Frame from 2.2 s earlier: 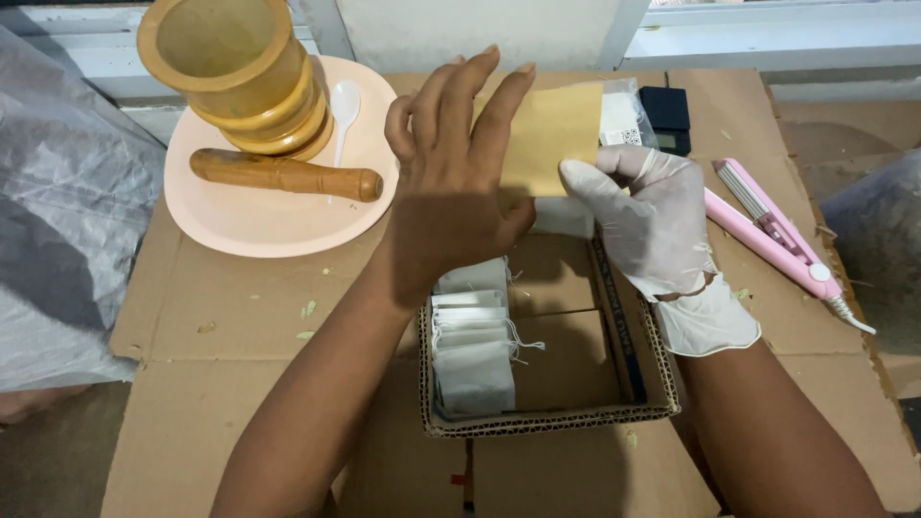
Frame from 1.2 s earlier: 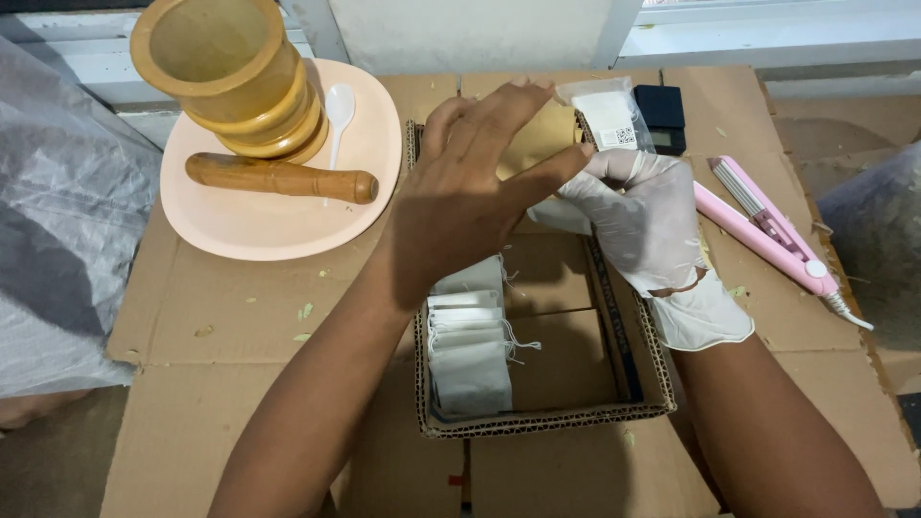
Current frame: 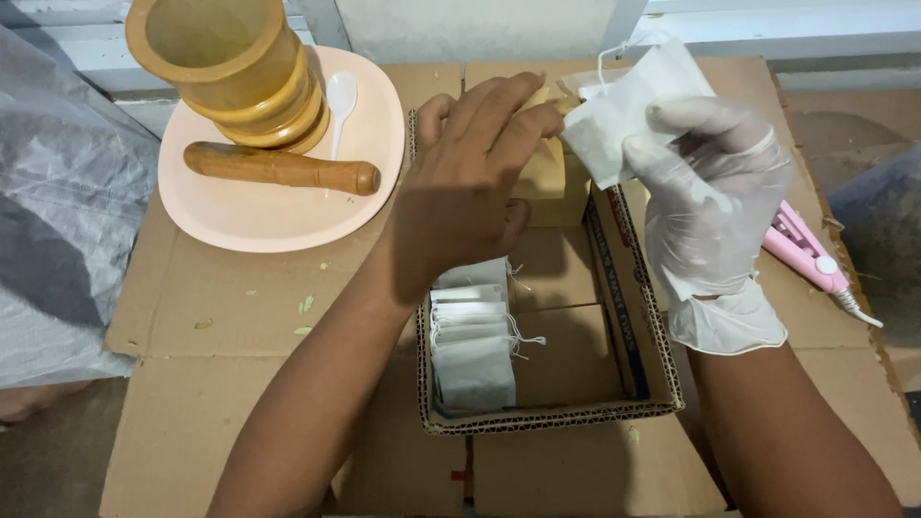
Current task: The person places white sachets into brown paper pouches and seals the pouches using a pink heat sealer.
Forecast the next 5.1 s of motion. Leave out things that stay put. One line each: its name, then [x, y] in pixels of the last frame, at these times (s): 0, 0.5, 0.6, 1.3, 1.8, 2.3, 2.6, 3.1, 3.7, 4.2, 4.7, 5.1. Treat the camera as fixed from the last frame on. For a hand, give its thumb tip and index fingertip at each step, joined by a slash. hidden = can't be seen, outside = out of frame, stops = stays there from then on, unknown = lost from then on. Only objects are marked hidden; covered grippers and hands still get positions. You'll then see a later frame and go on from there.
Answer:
brown paper pouch: [544, 155] [544, 160] [542, 161] [545, 156] [541, 150] [546, 147] [554, 151] [579, 136] [546, 177] [546, 190] [542, 199] [540, 200]
white drawstring sachet: [627, 115] [618, 119] [619, 118] [622, 107] [618, 122] [616, 126] [618, 140] [712, 104] [611, 141] [604, 161] [586, 179] [586, 182]
left hand: [514, 185]/[555, 127] [502, 184]/[549, 122] [503, 181]/[548, 119] [507, 188]/[559, 91] [559, 193]/[544, 79] [529, 172]/[557, 87] [543, 165]/[567, 101] [558, 211]/[555, 87] [523, 157]/[518, 170] [528, 157]/[526, 167] [527, 158]/[527, 176] [527, 164]/[526, 181]
right hand: [633, 143]/[663, 115] [627, 141]/[653, 119] [628, 139]/[653, 117] [616, 138]/[649, 113] [585, 151]/[726, 44] [580, 165]/[664, 59] [572, 178]/[663, 57] [661, 138]/[787, 20] [591, 168]/[670, 43] [582, 172]/[627, 71] [576, 189]/[613, 72] [566, 224]/[584, 93]

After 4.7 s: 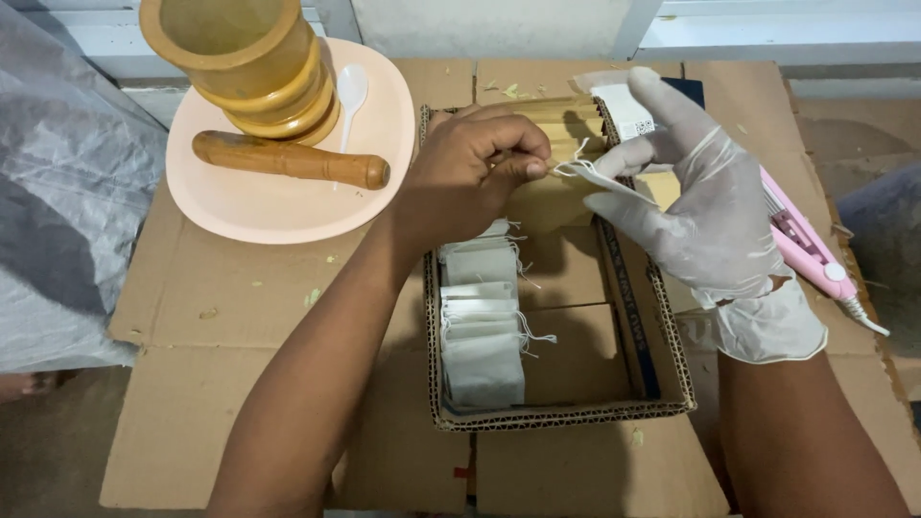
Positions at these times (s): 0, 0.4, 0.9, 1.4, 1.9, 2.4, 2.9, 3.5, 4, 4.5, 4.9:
brown paper pouch: [558, 196] [555, 197] [555, 199] [549, 204] [545, 202] [596, 129] [572, 146] [570, 152] [570, 160] [571, 161] [571, 152]
white drawstring sachet: [604, 177] [603, 180] [602, 176] [592, 183] [591, 183] [703, 118] [666, 135] [661, 147] [648, 155] [650, 149] [646, 119]
left hand: [545, 154]/[543, 173] [544, 161]/[542, 178] [544, 162]/[546, 178] [532, 160]/[535, 176] [531, 159]/[535, 173] [569, 226]/[571, 78] [556, 193]/[563, 81] [567, 188]/[554, 90] [549, 212]/[550, 102] [565, 209]/[551, 105] [561, 208]/[542, 97]
right hand: [593, 187]/[636, 70] [581, 222]/[605, 91] [603, 181]/[603, 98] [566, 216]/[587, 86] [572, 217]/[603, 93] [642, 135]/[740, 45] [609, 161]/[656, 68] [600, 176]/[658, 62] [595, 185]/[666, 55] [592, 178]/[660, 61] [593, 162]/[683, 64]

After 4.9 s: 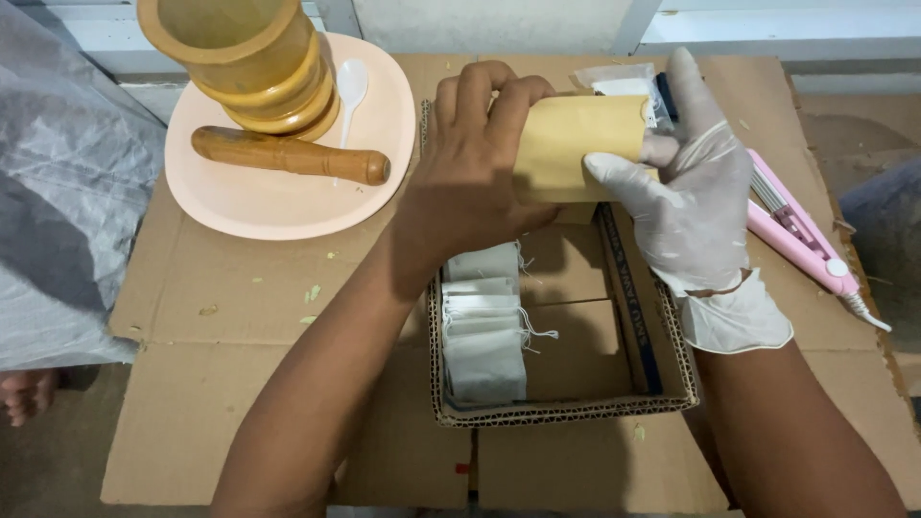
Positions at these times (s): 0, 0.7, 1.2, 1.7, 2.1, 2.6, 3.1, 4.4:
brown paper pouch: [573, 148] [571, 149] [591, 142] [557, 210] [554, 209] [556, 197] [562, 197] [552, 193]
left hand: [563, 205]/[543, 93] [553, 212]/[539, 97] [598, 222]/[555, 110] [568, 182]/[564, 142] [570, 186]/[552, 162] [541, 159]/[543, 165] [555, 200]/[546, 181] [531, 172]/[528, 151]
right hand: [595, 159]/[686, 60] [596, 165]/[673, 61] [645, 129]/[772, 37] [577, 178]/[612, 93] [565, 189]/[590, 102] [583, 183]/[607, 97] [589, 172]/[580, 150] [578, 180]/[575, 162]

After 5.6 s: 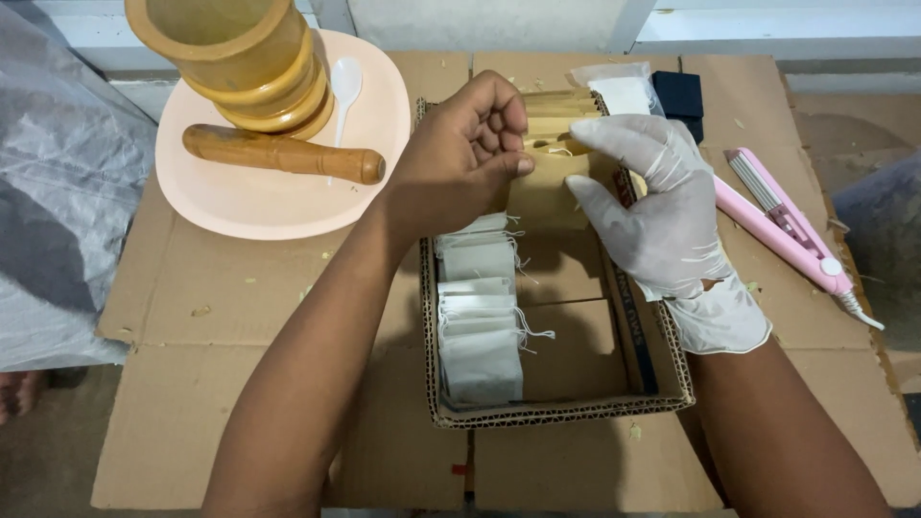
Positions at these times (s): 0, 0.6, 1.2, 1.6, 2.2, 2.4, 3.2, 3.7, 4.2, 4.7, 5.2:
brown paper pouch: [547, 191] [552, 185] [554, 179] [553, 175] [547, 154] [547, 154] [547, 154] [547, 154] [547, 154] [547, 154] [553, 191]
pink heat sealer: [773, 224] [773, 224] [773, 224] [773, 224] [773, 224] [773, 224] [773, 224] [767, 204] [762, 194] [780, 134] [638, 131]
left hand: [534, 162]/[518, 136] [538, 166]/[536, 143] [534, 154]/[531, 119] [525, 160]/[523, 140] [515, 139]/[510, 101] [514, 134]/[525, 95] [719, 246]/[754, 152] [767, 256]/[779, 173] [784, 261]/[786, 184] [677, 200]/[728, 79] [507, 161]/[528, 130]
right hand: [576, 177]/[579, 130] [583, 166]/[589, 144] [608, 154]/[608, 115] [596, 151]/[605, 120] [604, 147]/[623, 104] [601, 161]/[615, 117] [763, 206]/[773, 150] [749, 244]/[780, 187] [763, 221]/[787, 204] [748, 152]/[782, 130] [633, 167]/[656, 89]

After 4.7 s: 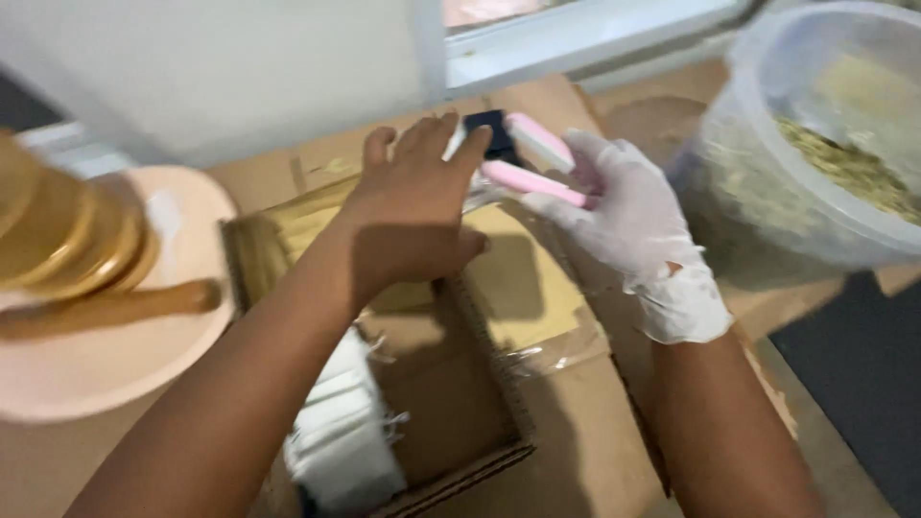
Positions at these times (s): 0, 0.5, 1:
brown paper pouch: [319, 237] [363, 277] [327, 298]
pink heat sealer: [544, 165] [417, 202] [382, 242]
left hand: [483, 247]/[486, 129] [315, 259]/[332, 221] [316, 270]/[285, 225]
right hand: [514, 194]/[549, 158] [422, 236]/[424, 157] [385, 262]/[379, 216]

